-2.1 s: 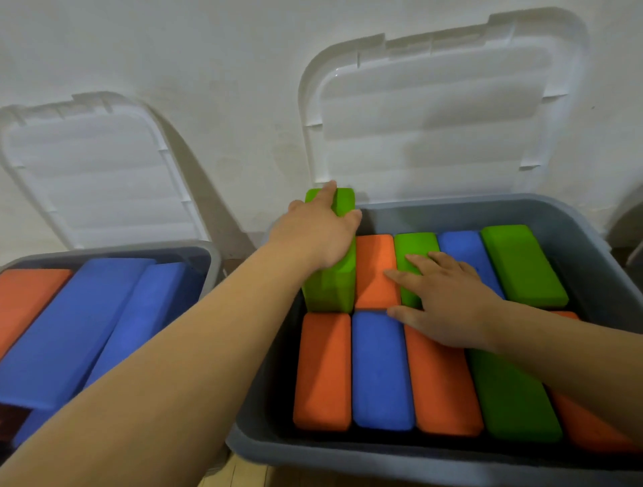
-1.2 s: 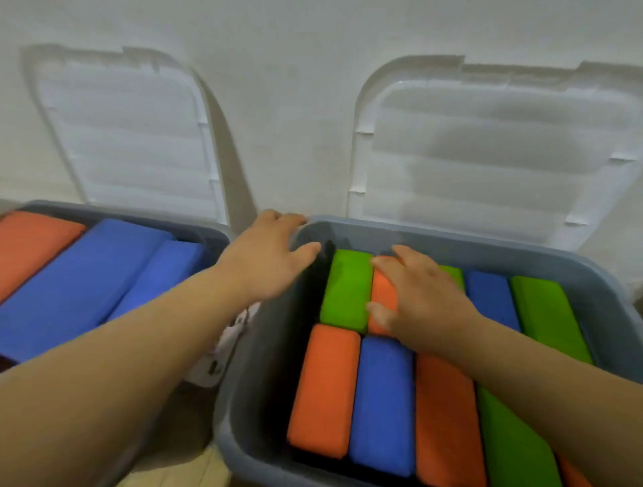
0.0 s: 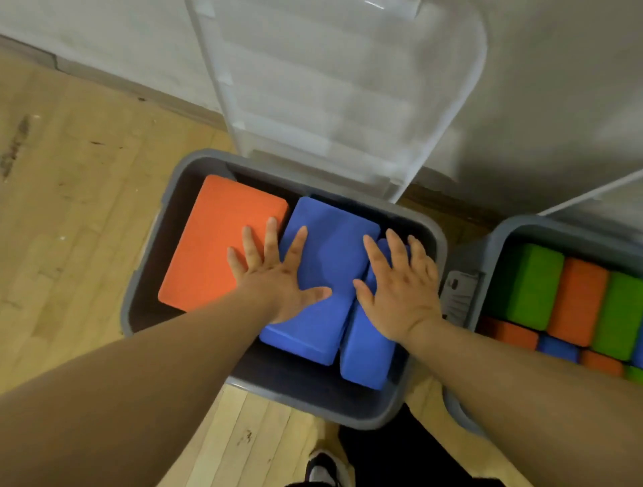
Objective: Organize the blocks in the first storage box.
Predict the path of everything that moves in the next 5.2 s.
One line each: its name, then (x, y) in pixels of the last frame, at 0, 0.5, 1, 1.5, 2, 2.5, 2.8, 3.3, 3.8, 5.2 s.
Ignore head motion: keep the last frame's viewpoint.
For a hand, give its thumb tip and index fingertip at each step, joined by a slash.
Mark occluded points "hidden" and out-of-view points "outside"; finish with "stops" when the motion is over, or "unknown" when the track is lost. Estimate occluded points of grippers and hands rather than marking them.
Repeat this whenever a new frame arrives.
blue foam block: (370, 326) (376, 333) (316, 289) (223, 255) (241, 238) (258, 238) stops
blue foam block: (321, 273) (321, 273) (321, 273) (321, 273) (300, 271) (308, 277) stops
orange foam block: hidden hidden (366, 305) (366, 305) (366, 305) (370, 312) (369, 319) (375, 311) (377, 327) (362, 350)
left hand: (331, 289)/(300, 227) (295, 292)/(285, 230) (296, 276)/(298, 197) (278, 292)/(254, 197) (288, 274)/(266, 186) (305, 269)/(287, 194) stops
right hand: (357, 277)/(371, 235) (367, 307)/(401, 250) (366, 255)/(443, 216) (352, 282)/(377, 257) (315, 302)/(335, 264) (378, 255)/(387, 229) (375, 254)/(376, 249) (363, 293)/(376, 283) (348, 341)/(395, 292) (341, 344)/(382, 305)

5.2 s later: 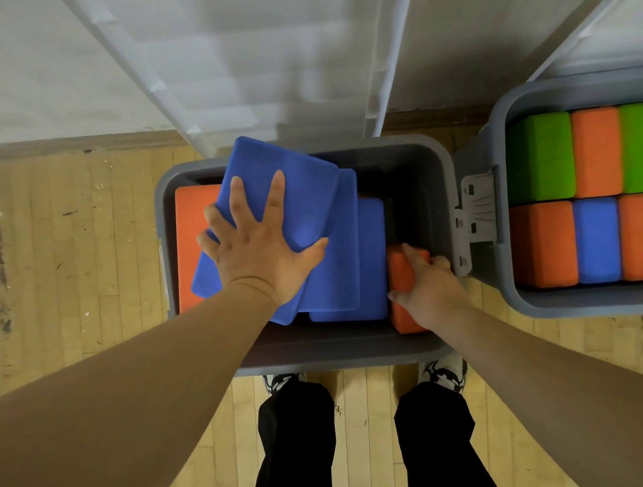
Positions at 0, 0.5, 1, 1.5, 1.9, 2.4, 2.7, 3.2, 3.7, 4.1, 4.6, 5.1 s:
blue foam block: (266, 229) (221, 245) (227, 242) (231, 241) (231, 243) (232, 243) (233, 241) (233, 240) (233, 237) (231, 237) (233, 235) (227, 242)
blue foam block: (330, 244) (314, 242) (339, 213) (354, 198) (420, 202) (425, 202) (409, 206) (398, 192) (390, 193) (384, 193) (391, 191) (391, 191)
blue foam block: (367, 261) (367, 261) (367, 261) (367, 261) (367, 261) (367, 261) (367, 261) (367, 261) (367, 261) (367, 261) (320, 311) (331, 284)
left hand: (323, 239)/(274, 175) (274, 240)/(206, 191) (283, 237)/(214, 187) (288, 236)/(219, 186) (292, 239)/(220, 187) (291, 238)/(218, 186) (290, 237)/(220, 186) (287, 232)/(218, 180) (287, 227)/(219, 175) (283, 231)/(216, 178) (277, 230)/(213, 184) (256, 239)/(222, 201)
right hand: (387, 291)/(409, 239) (313, 289)/(349, 237) (359, 250)/(404, 179) (367, 224)/(418, 139) (416, 188)/(468, 110) (410, 177)/(457, 110) (389, 189)/(423, 139) (387, 224)/(397, 166) (376, 224)/(385, 171) (370, 219)/(378, 172) (313, 268)/(310, 189) (351, 236)/(401, 144)

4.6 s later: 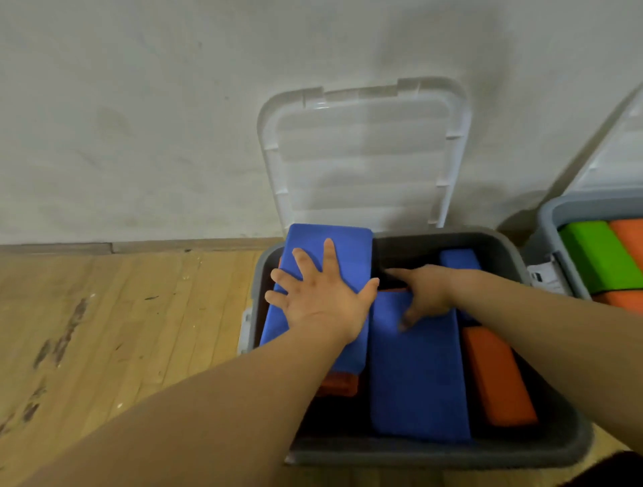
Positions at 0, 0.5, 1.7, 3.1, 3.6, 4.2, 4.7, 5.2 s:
blue foam block: (321, 295) (318, 301) (313, 334) stops
blue foam block: (417, 363) (460, 315) (373, 289) (324, 234) (305, 264) (303, 266) (304, 254) (308, 251)
orange foam block: hidden (412, 350) (412, 350) (415, 357) (426, 358) (434, 280) (412, 268) (425, 270)
left hand: (374, 278)/(324, 239) (361, 277)/(330, 251) (323, 224)/(288, 194) (338, 219)/(316, 196) (337, 232)/(315, 210) (339, 232)/(317, 210) (335, 229)/(314, 208) (332, 228)/(311, 204)
right hand: (398, 332)/(389, 266) (459, 259)/(493, 190) (390, 260)/(398, 259) (397, 321)/(392, 275) (425, 336)/(402, 274) (439, 263)/(468, 205) (404, 255)/(424, 204) (418, 256)/(435, 208)

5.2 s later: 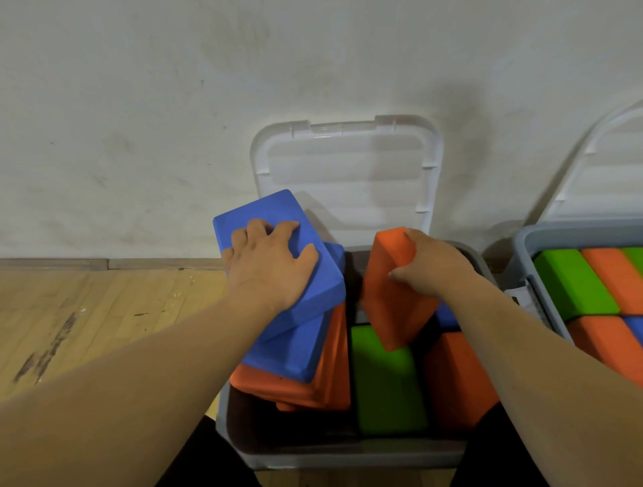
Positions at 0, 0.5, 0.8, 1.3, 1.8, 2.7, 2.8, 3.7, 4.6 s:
blue foam block: (279, 259) (280, 259) (280, 259) (276, 264) (278, 266) (302, 303) stops
orange foam block: (400, 288) (407, 291) (416, 341) (416, 280) (418, 204) (302, 216) (300, 218) (302, 213) (294, 215)
left hand: (308, 243)/(291, 222) (309, 242)/(292, 221) (311, 242)/(293, 223) (310, 247)/(292, 226) (318, 248)/(287, 219) (305, 233)/(285, 200) (308, 232)/(291, 194) (302, 239)/(295, 206) (304, 244)/(293, 208)
right hand: (393, 274)/(410, 230) (400, 266)/(416, 227) (401, 324)/(408, 261) (424, 287)/(437, 206) (438, 237)/(515, 133) (349, 232)/(374, 221) (339, 251)/(358, 228) (370, 352)/(370, 308) (372, 347)/(365, 304)

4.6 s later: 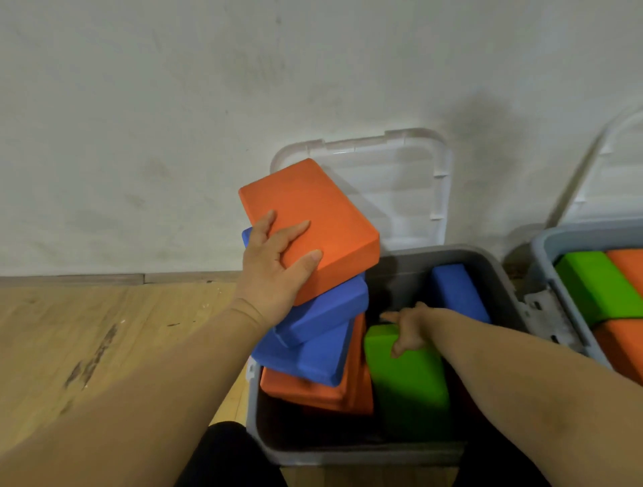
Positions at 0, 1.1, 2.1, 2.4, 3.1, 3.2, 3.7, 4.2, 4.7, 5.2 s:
blue foam block: (318, 306) (318, 306) (318, 306) (318, 306) (300, 279) (301, 279) (299, 280) (301, 277) stops
orange foam block: (309, 227) (308, 236) (322, 239) (319, 238) (407, 279) (411, 279) (448, 281) (418, 375) (411, 394) (399, 386)
green foam block: (407, 382) (448, 389) (446, 395) stops
left hand: (320, 253)/(310, 221) (319, 244)/(308, 218) (339, 250)/(326, 222) (337, 258)/(280, 213) (330, 294)/(313, 261) (332, 293)/(315, 260) (332, 293)/(315, 259) (335, 289)/(316, 257) (332, 288)/(315, 258) (329, 289)/(316, 258)
right hand: (392, 353)/(384, 311) (427, 386)/(432, 324) (368, 234)/(371, 223) (367, 235)/(370, 223) (407, 288)/(437, 243) (418, 276)/(447, 233) (490, 216)/(509, 187) (402, 298)/(415, 272) (389, 364)/(396, 327) (374, 292)/(379, 268)

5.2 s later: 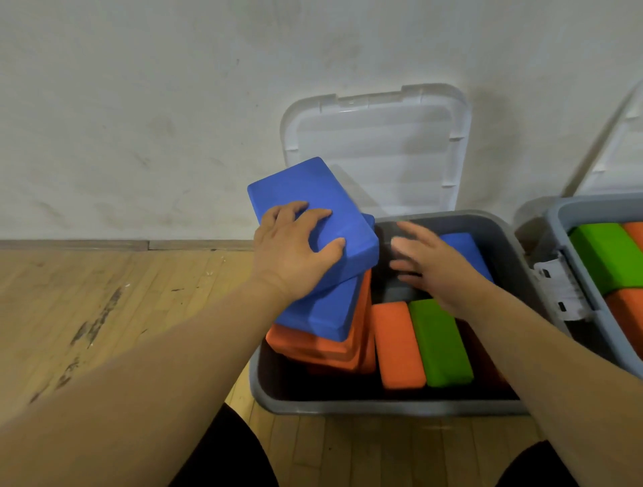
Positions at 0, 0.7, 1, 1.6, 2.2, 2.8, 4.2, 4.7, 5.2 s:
blue foam block: (321, 308) (320, 265) (317, 271) (321, 269) (320, 268) (313, 267) (393, 240) (412, 250) (400, 250)
blue foam block: (313, 222) (445, 227) (467, 271) (439, 257) (442, 252) (421, 262) hidden hidden hidden
left hand: (339, 237)/(325, 211) (368, 289)/(344, 256) (351, 287)/(338, 254) (353, 286)/(342, 253) (350, 286)/(341, 254) (342, 277)/(336, 252) (352, 313)/(335, 274) stops
right hand: (385, 244)/(389, 224) (464, 237)/(486, 213) (478, 242)/(488, 213) (451, 274)/(472, 212) (427, 249)/(448, 211) (412, 269)/(425, 243) (412, 278)/(423, 230) (435, 242)/(462, 195) (409, 256)/(433, 197)

